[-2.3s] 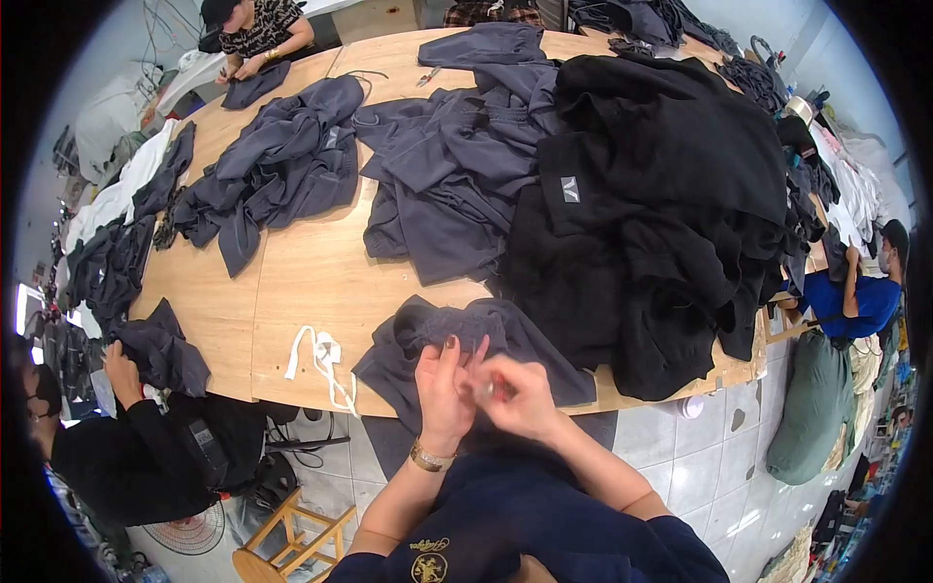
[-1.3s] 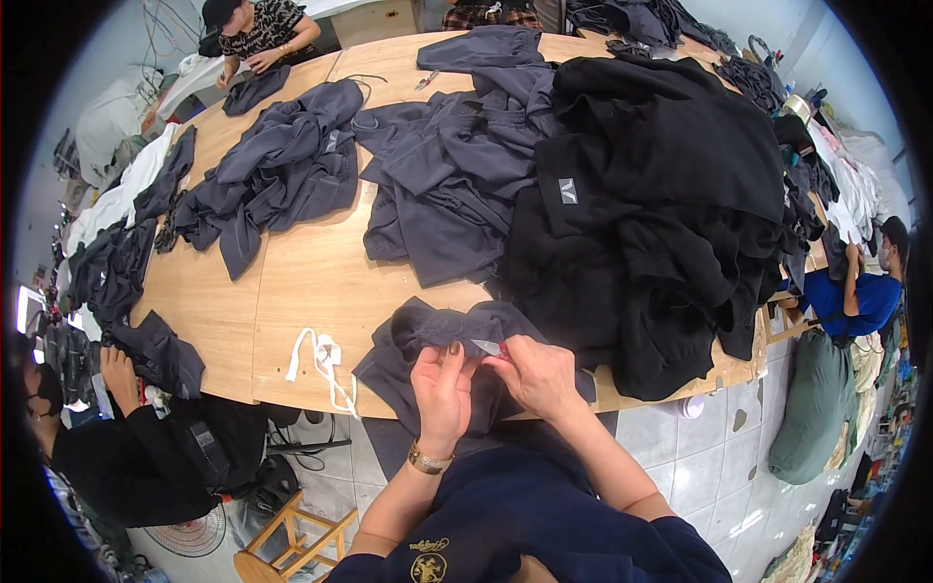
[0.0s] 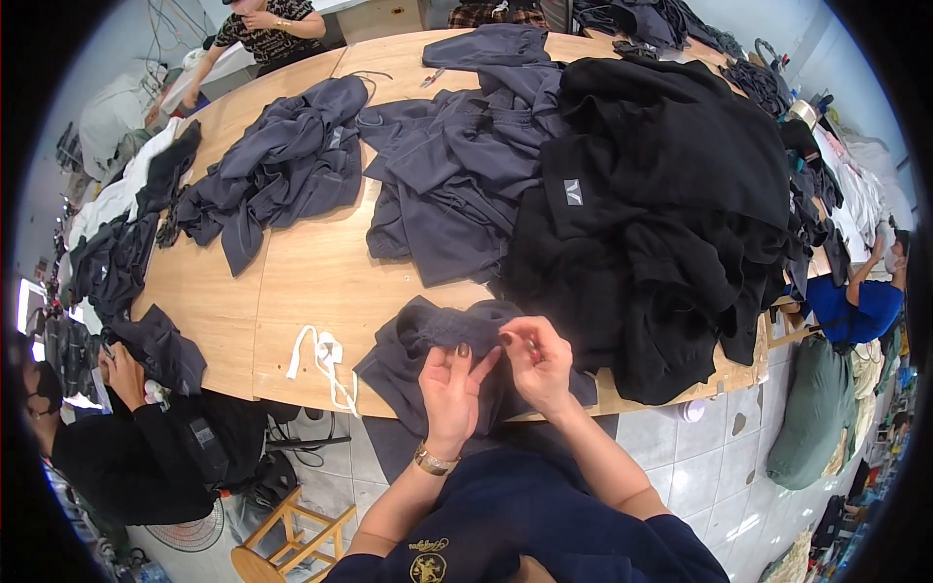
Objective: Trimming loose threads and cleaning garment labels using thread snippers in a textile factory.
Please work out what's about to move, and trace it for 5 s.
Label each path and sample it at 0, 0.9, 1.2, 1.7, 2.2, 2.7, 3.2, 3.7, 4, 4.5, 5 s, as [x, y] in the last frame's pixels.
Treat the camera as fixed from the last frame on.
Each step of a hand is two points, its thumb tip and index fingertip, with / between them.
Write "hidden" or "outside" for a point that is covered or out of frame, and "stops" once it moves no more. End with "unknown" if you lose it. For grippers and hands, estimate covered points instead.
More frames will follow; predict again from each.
red-handled thread snippers: [528, 344] [488, 372] [511, 381] [502, 368] [499, 339] [498, 340] [517, 342] [504, 349] [498, 347] [492, 346] [509, 339]
dark grey shorts with elastic waistband: [469, 353] [458, 366] [457, 361] [451, 357] [438, 359] [445, 356] [448, 354] stops
left hand: [465, 347]/[469, 334] [494, 380]/[498, 365] [464, 344]/[478, 351] [465, 353]/[474, 371] [437, 342]/[458, 341] [453, 346]/[468, 360] [439, 339]/[459, 337] [436, 343]/[456, 330] [437, 344]/[455, 332] [441, 349]/[460, 339] [446, 342]/[465, 346]
right hand: [503, 333]/[508, 322] [492, 368]/[484, 344] [505, 363]/[502, 358] [474, 364]/[487, 365] [488, 352]/[507, 344] [470, 351]/[489, 353] [504, 349]/[509, 364] [493, 357]/[512, 357] [485, 360]/[510, 352] [481, 360]/[508, 351] [488, 353]/[514, 346]

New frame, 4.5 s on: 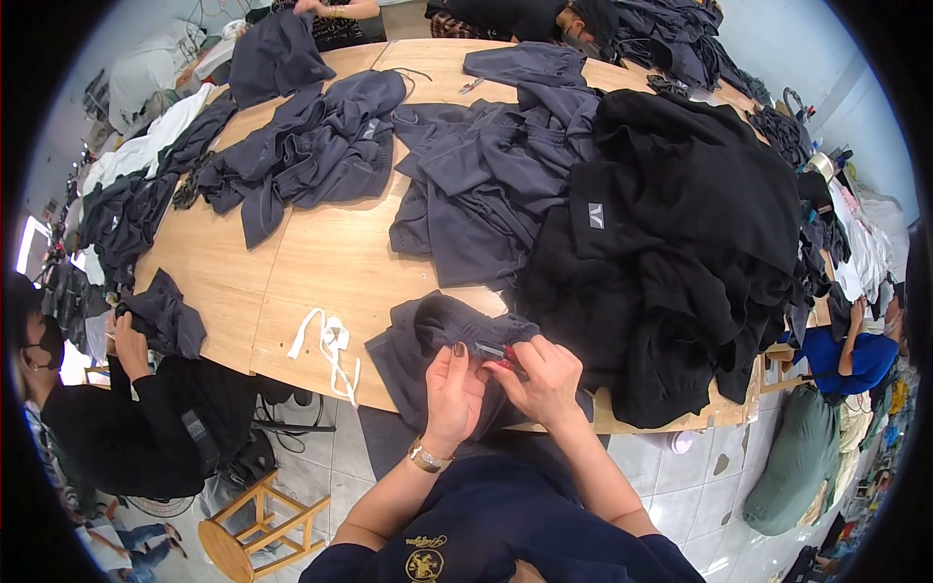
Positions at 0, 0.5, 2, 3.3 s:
red-handled thread snippers: [503, 353] [521, 347] [502, 353] [500, 391]
right hand: [491, 365]/[518, 360] [499, 359]/[525, 355] [494, 369]/[514, 356] [483, 395]/[492, 378]

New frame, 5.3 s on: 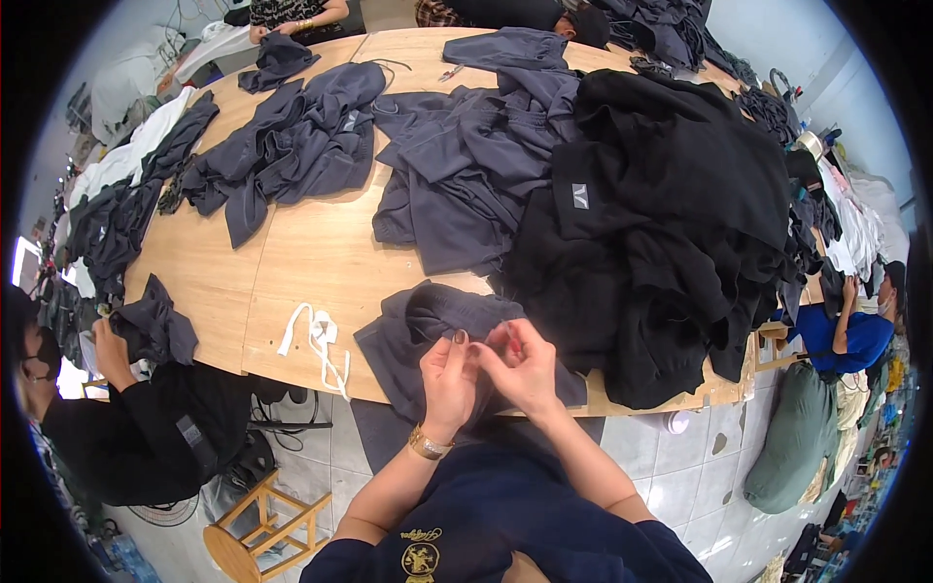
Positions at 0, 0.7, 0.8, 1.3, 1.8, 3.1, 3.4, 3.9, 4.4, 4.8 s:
red-handled thread snippers: [515, 341] [500, 339] [503, 339] [500, 349] [495, 351] [519, 361] [502, 347] stops
right hand: [480, 343]/[496, 341] [480, 343]/[486, 351] [483, 346]/[487, 352] [476, 351]/[488, 352] [481, 352]/[489, 351] [506, 348]/[509, 338] [497, 353]/[512, 347] [490, 356]/[509, 352] stops

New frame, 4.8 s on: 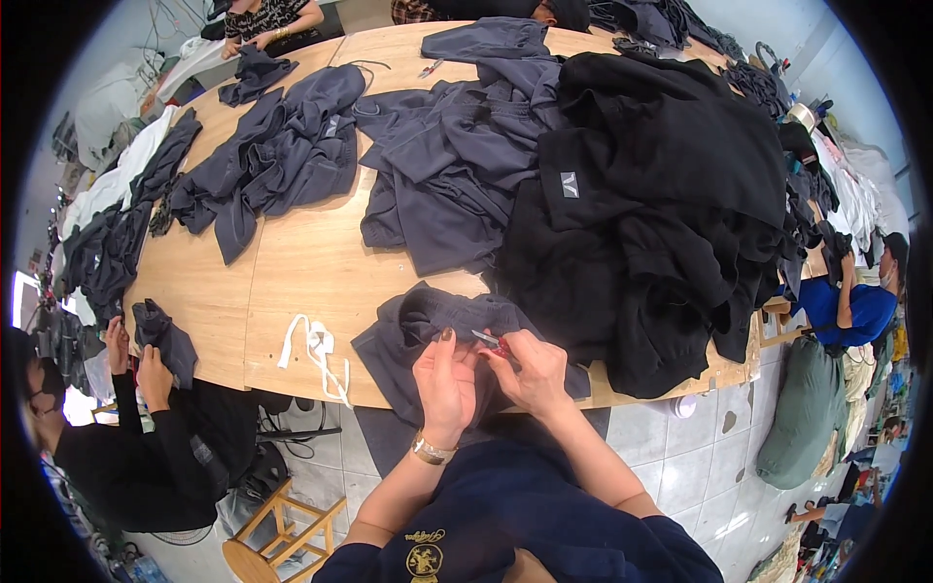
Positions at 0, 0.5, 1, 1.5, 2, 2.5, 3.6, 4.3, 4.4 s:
red-handled thread snippers: [494, 344] [491, 342] [500, 338] [499, 336] [519, 326] [507, 335] [484, 351] [478, 355] [486, 340]
left hand: [445, 333]/[464, 335] [444, 333]/[465, 332] [443, 333]/[461, 333] [444, 335]/[464, 328] [464, 348]/[476, 356] [454, 336]/[469, 345] [464, 344]/[474, 361] stops
right hand: [486, 355]/[504, 349] [487, 351]/[505, 348] [488, 349]/[505, 345] [488, 346]/[506, 343] [490, 328]/[505, 319] [492, 348]/[506, 337] [495, 345]/[491, 327] [489, 347]/[491, 328] [494, 337]/[497, 323]

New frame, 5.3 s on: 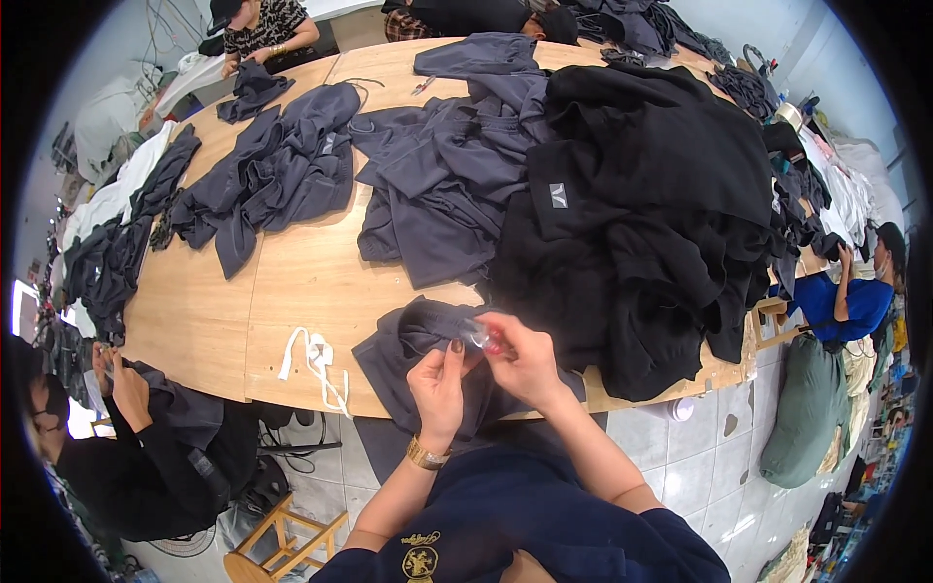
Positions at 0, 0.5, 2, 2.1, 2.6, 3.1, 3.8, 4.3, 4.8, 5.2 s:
red-handled thread snippers: [485, 341] [487, 343] [495, 322] [494, 324] [507, 335] [504, 345] [498, 344] [489, 340] [495, 321] [490, 390]
left hand: [452, 347]/[469, 351] [443, 343]/[469, 346] [441, 337]/[477, 331] [447, 333]/[473, 330] [429, 323]/[453, 324] [429, 327]/[457, 322] [425, 326]/[451, 316] [432, 330]/[458, 327] [452, 341]/[473, 338] [449, 336]/[464, 348]
right hand: [491, 341]/[487, 319] [490, 342]/[491, 321] [481, 335]/[481, 328] [485, 328]/[483, 327] [492, 338]/[512, 343] [479, 343]/[489, 331] [485, 350]/[504, 344] [479, 353]/[501, 345] [481, 322]/[487, 308] [483, 373]/[487, 364]

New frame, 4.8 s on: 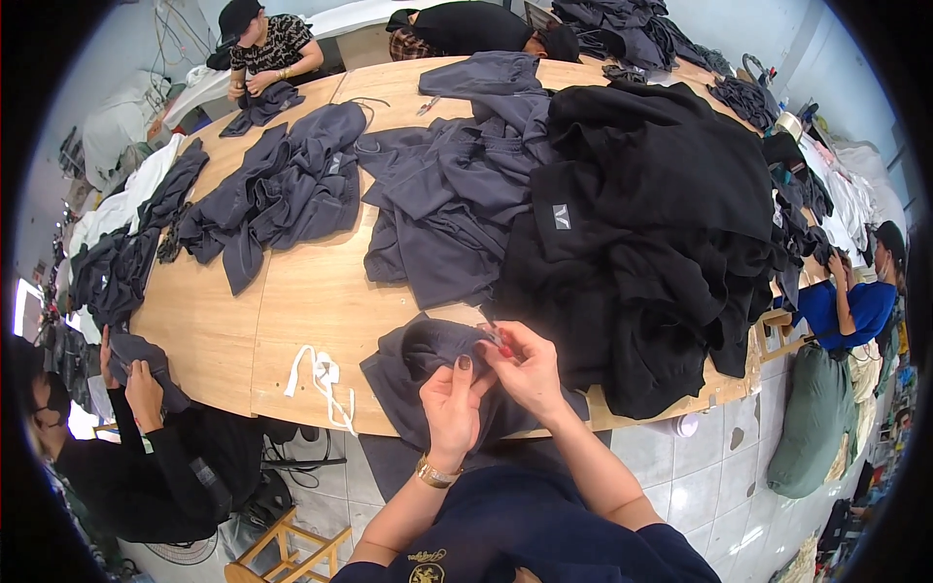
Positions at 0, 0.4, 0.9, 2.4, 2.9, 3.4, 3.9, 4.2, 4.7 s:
red-handled thread snippers: [499, 343] [494, 410] [502, 355] [530, 340] [499, 358] [527, 343] [510, 356] [475, 368] [494, 347]
left hand: [456, 362]/[476, 360] [453, 357]/[468, 369] [447, 358]/[468, 355] [445, 357]/[468, 356] [445, 358]/[466, 361] [448, 359]/[471, 362] [461, 359]/[479, 372] [457, 363]/[477, 368] [455, 357]/[470, 380]
right hand: [485, 344]/[491, 330] [487, 393]/[491, 384] [491, 364]/[512, 361] [500, 348]/[509, 348] [493, 352]/[494, 341] [504, 353]/[509, 339] [501, 353]/[500, 339] [497, 359]/[488, 343] [485, 339]/[486, 330]

